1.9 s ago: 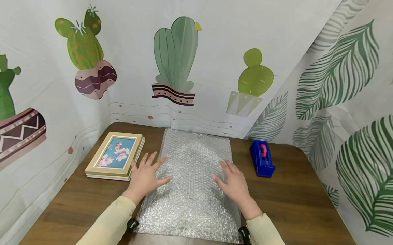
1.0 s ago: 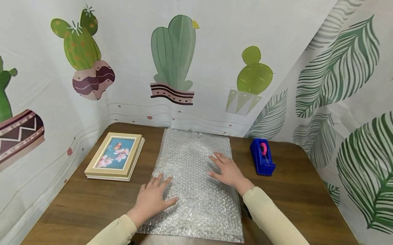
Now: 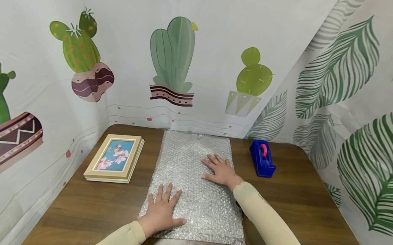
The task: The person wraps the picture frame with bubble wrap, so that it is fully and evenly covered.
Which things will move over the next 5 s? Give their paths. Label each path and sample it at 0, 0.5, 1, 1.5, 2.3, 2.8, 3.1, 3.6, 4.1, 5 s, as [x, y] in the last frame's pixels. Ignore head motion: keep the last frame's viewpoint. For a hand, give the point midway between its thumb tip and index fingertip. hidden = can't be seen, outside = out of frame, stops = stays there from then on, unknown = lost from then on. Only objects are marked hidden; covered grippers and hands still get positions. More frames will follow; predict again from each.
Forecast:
left hand: [184, 206] [182, 208] [180, 210] [179, 211] [176, 212] [175, 212] [173, 212] [171, 211] unknown

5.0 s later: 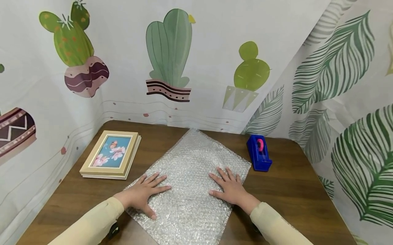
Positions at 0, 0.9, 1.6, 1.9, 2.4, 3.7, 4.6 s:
right hand: [211, 184] [211, 182] [207, 174] [193, 160] [168, 161] [130, 164] [124, 164]

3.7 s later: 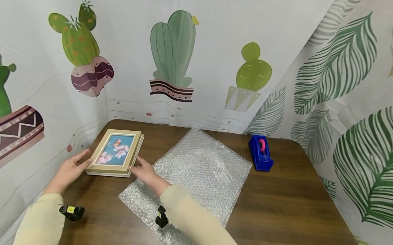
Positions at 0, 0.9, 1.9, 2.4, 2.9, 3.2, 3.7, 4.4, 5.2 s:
wooden picture frame with blue flower print: [115, 151] [115, 151] [114, 147] [120, 143] [137, 144] [150, 146] [161, 150] [180, 159] [191, 172]
left hand: [89, 154] [91, 157] [89, 154] [96, 153] [112, 155] [126, 157] [139, 161] [158, 170] [171, 184]
right hand: [133, 162] [128, 162] [128, 158] [138, 157] [155, 159] [169, 162] [181, 166] [198, 177] [209, 191]

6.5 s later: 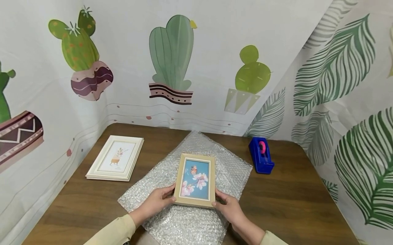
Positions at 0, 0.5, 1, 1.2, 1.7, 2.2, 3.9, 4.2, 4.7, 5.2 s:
clear bubble wrap sheet: [191, 186] [191, 186] [191, 186] [191, 186] [191, 186] [192, 187] [194, 178] stops
left hand: [177, 192] [177, 193] [180, 190] [180, 189] [180, 190] [180, 190] [180, 180] [176, 194] [189, 191] [197, 205]
right hand: [214, 196] [214, 197] [213, 199] [210, 216] [208, 240] [210, 234] [208, 184] stops

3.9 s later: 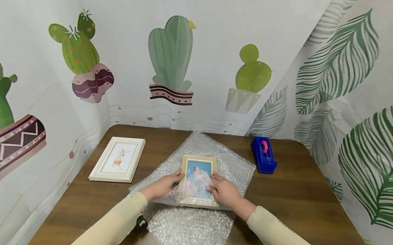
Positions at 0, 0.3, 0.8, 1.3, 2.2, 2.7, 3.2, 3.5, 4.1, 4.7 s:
left hand: [182, 181] [177, 195] [190, 192] [199, 206] [174, 200] [202, 206] [203, 208] [203, 210] unknown
right hand: [209, 184] [210, 184] [209, 182] [210, 183] [203, 193] [204, 192] [206, 185] [215, 154] [218, 147] [218, 147]

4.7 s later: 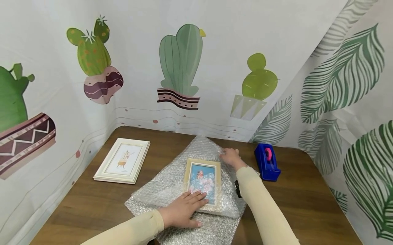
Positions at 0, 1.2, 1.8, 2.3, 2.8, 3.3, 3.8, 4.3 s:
right hand: [222, 152] [207, 158] [201, 175] [201, 182] [201, 185] [201, 183] [225, 164] [234, 168]

